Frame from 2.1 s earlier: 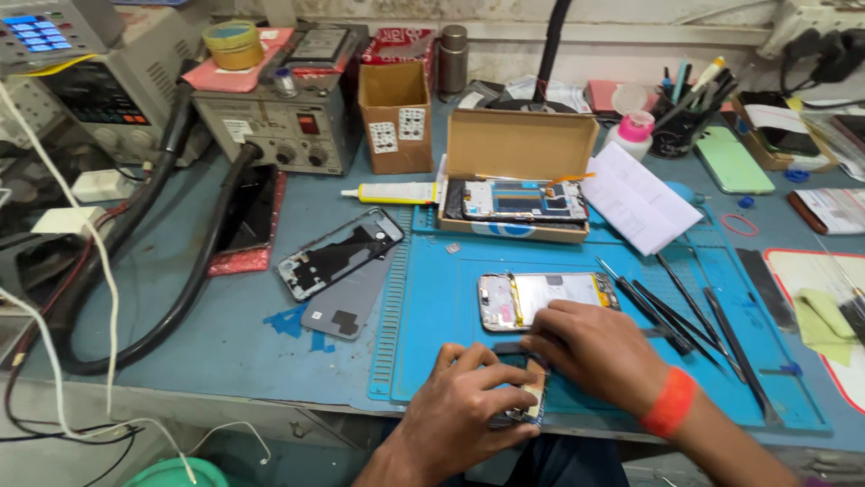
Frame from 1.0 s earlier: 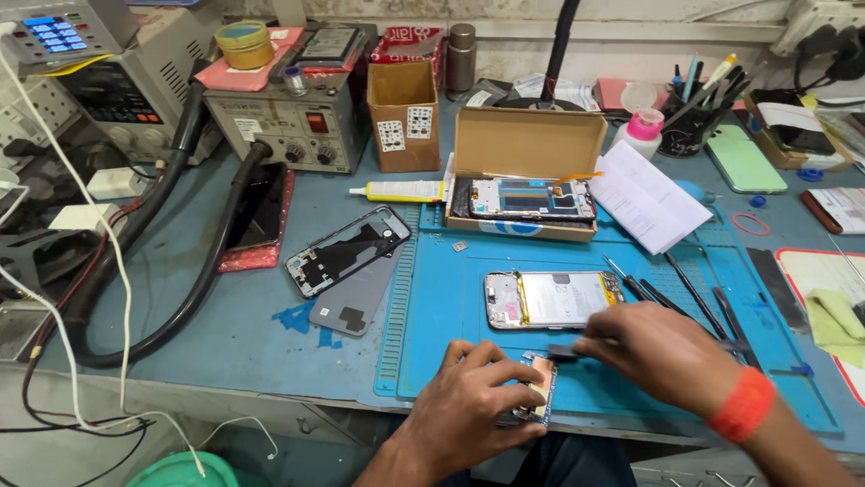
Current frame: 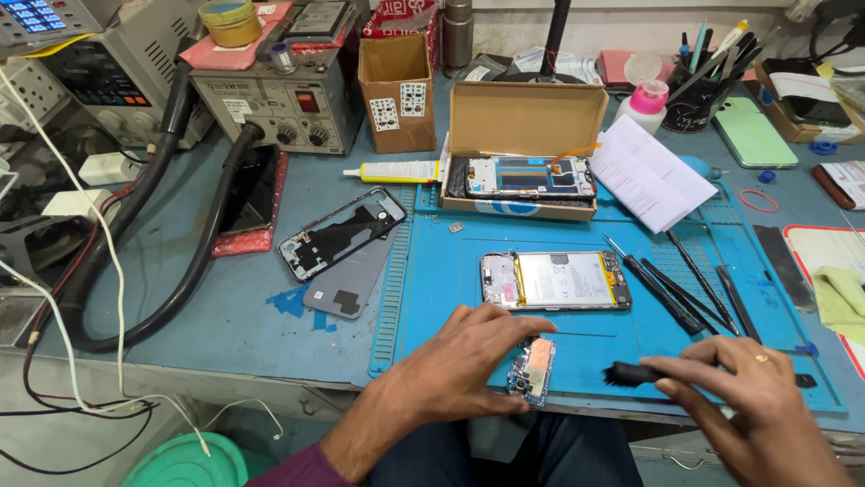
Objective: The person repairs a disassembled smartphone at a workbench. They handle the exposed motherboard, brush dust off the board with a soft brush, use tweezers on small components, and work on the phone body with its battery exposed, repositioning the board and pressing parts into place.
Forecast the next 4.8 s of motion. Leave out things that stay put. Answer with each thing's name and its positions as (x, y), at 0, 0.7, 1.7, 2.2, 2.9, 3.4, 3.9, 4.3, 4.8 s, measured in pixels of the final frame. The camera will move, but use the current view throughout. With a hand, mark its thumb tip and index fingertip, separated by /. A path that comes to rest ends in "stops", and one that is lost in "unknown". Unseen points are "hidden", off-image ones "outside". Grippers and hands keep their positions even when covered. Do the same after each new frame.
phone motherboard with copper shield: (534, 369) (543, 367) (544, 368) (541, 369) (536, 360) (539, 362) (539, 365) (539, 364) (551, 376)
black cleaning brush: (646, 375) (586, 377) (613, 347) (585, 357) (570, 330) (570, 320) (574, 321) (566, 373) (648, 316)
left hand: (521, 416)/(551, 331) (543, 422)/(552, 331) (547, 425)/(551, 324) (537, 414)/(550, 322) (531, 403)/(544, 313) (532, 403)/(533, 319) (532, 407)/(534, 327) (536, 406)/(539, 323) (552, 418)/(558, 350)
right hand: (667, 395)/(654, 365) (619, 391)/(588, 370) (640, 361)/(622, 337) (592, 348)/(591, 334) (566, 341)/(579, 308) (569, 327)/(591, 298) (570, 334)/(593, 306) (572, 360)/(589, 333) (665, 312)/(680, 304)

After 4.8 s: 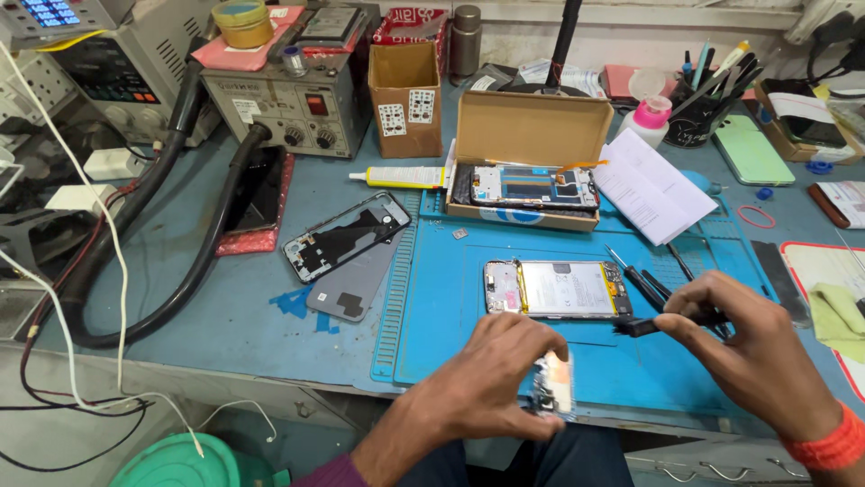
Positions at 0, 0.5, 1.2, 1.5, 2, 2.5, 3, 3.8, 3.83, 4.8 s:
phone motherboard with copper shield: (553, 383) (537, 345) (535, 337) (537, 329) (541, 334) (531, 328) (540, 332) (517, 308) (518, 308) (522, 301)
black cleaning brush: (649, 326) (659, 305) (639, 335) (562, 373) (566, 371) (557, 374) (567, 376) (660, 283) (663, 282) (663, 274)
left hand: (553, 425)/(561, 357) (474, 326)/(533, 303) (503, 352)/(509, 297) (529, 376)/(493, 291) (533, 387)/(484, 290) (528, 376)/(476, 282) (539, 380)/(483, 283) (472, 300)/(505, 283) (472, 299)/(506, 282) (474, 292)/(513, 277)
right hand: (666, 323)/(681, 315) (681, 321)/(675, 306) (656, 356)/(659, 323) (591, 396)/(595, 371) (594, 397)/(598, 381) (586, 396)/(591, 379) (593, 397)/(600, 380) (674, 299)/(672, 292) stops

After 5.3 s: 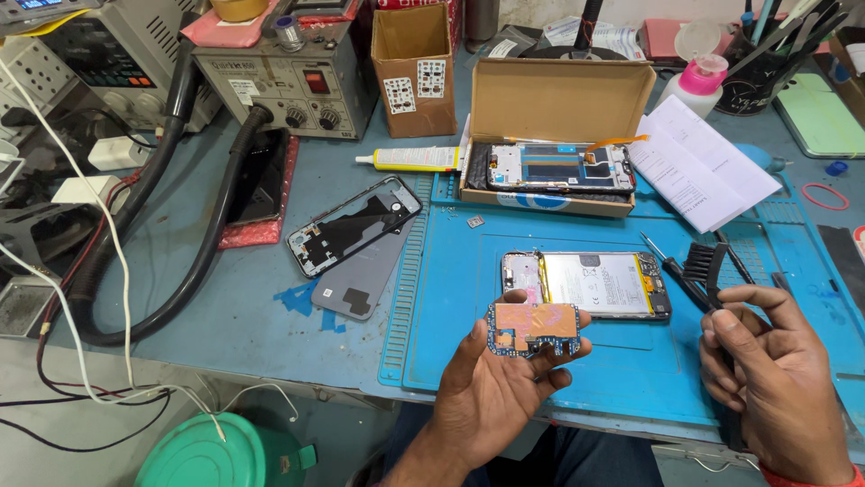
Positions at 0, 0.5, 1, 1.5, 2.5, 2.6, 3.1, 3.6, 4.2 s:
phone motherboard with copper shield: (534, 329) (543, 334) (553, 343) (557, 354) (539, 339) (531, 338) (523, 335) stops
black cleaning brush: (711, 285) (633, 341) (604, 326) (610, 323) (653, 354) (662, 342) (655, 338) stops
left hand: (477, 320)/(523, 294) (498, 351)/(517, 295) (515, 366)/(523, 297) (520, 376)/(530, 302) (487, 355)/(512, 301) (477, 346)/(510, 302) (465, 333)/(511, 299) stops
right hand: (724, 318)/(722, 304) (656, 387)/(653, 342) (621, 381)/(622, 331) (631, 383)/(630, 334) (670, 400)/(668, 353) (677, 389)/(678, 344) (672, 381)/(671, 336) stops

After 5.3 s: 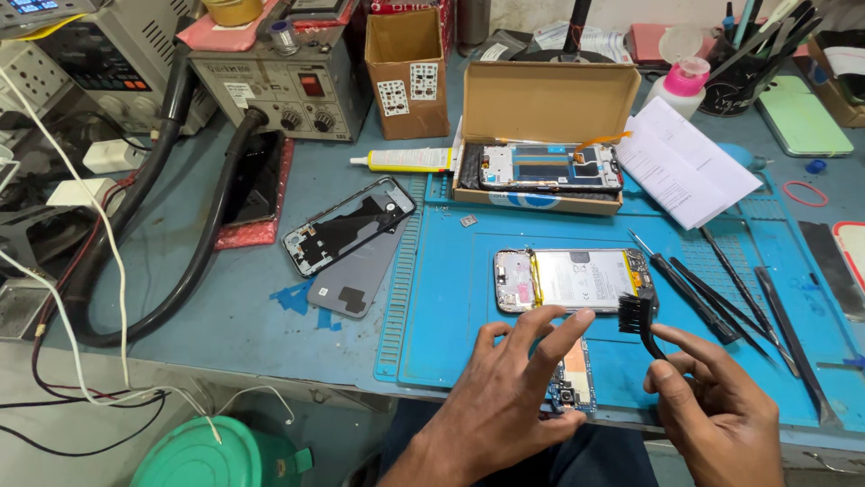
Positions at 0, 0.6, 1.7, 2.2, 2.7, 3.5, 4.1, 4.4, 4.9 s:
black cleaning brush: (645, 330) (643, 331) (767, 92) (750, 61) (758, 50) (624, 369) (608, 339) (621, 387) (618, 375)
left hand: (577, 423)/(584, 316) (573, 426)/(570, 307) (564, 351)/(567, 309) unknown
right hand: (657, 368)/(660, 325) (654, 370)/(657, 324) (791, 123)/(789, 91) (772, 60)/(762, 44) (775, 69)/(767, 47) (680, 383)/(636, 358) (668, 366)/(627, 339) (675, 392)/(629, 369) (685, 397)/(636, 371)

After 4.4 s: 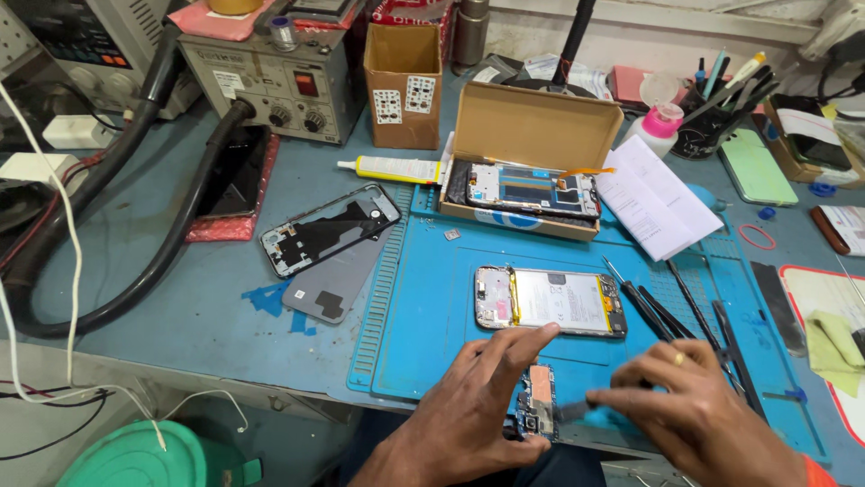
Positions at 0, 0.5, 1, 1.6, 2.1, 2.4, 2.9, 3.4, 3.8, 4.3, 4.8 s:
black cleaning brush: (584, 407) (581, 395) (586, 400) (586, 409) (580, 398) (585, 413) (582, 418) (577, 403) (586, 418) (580, 400) (583, 381)
right hand: (633, 414)/(593, 390) (642, 419)/(599, 392) (649, 427)/(606, 399) (641, 420)/(595, 388) (634, 409)/(592, 383) (633, 416)/(590, 391) (637, 420)/(596, 395) (635, 414)/(593, 388) (634, 422)/(594, 396) (632, 411)/(593, 385) (639, 404)/(599, 376)

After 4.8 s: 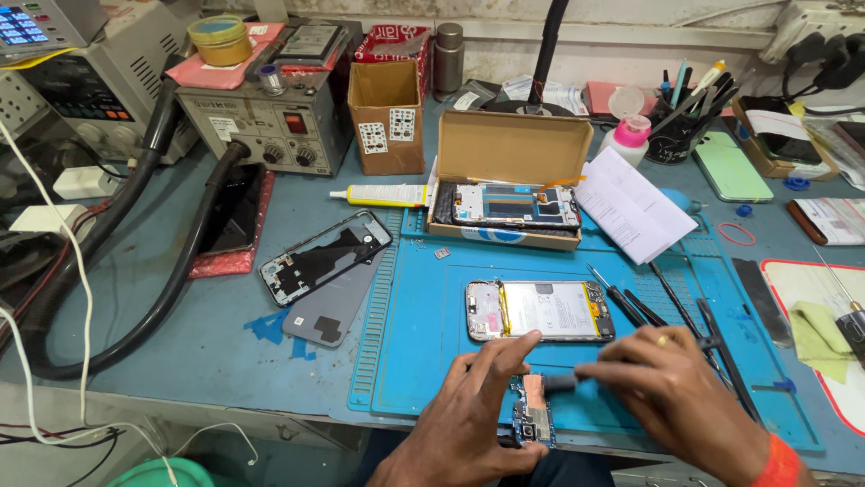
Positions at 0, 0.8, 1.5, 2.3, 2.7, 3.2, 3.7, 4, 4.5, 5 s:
black cleaning brush: (570, 381) (576, 407) (569, 377) (571, 386) (571, 391) (574, 404) (579, 422) (577, 412) (569, 373) (567, 367)
right hand: (625, 400)/(585, 375) (628, 409)/(584, 389) (620, 396)/(581, 370) (626, 419)/(587, 390) (627, 422)/(589, 391) (622, 427)/(590, 402) (622, 435)/(591, 413) (626, 429)/(594, 406) (619, 400)/(586, 373) (621, 396)/(584, 365)

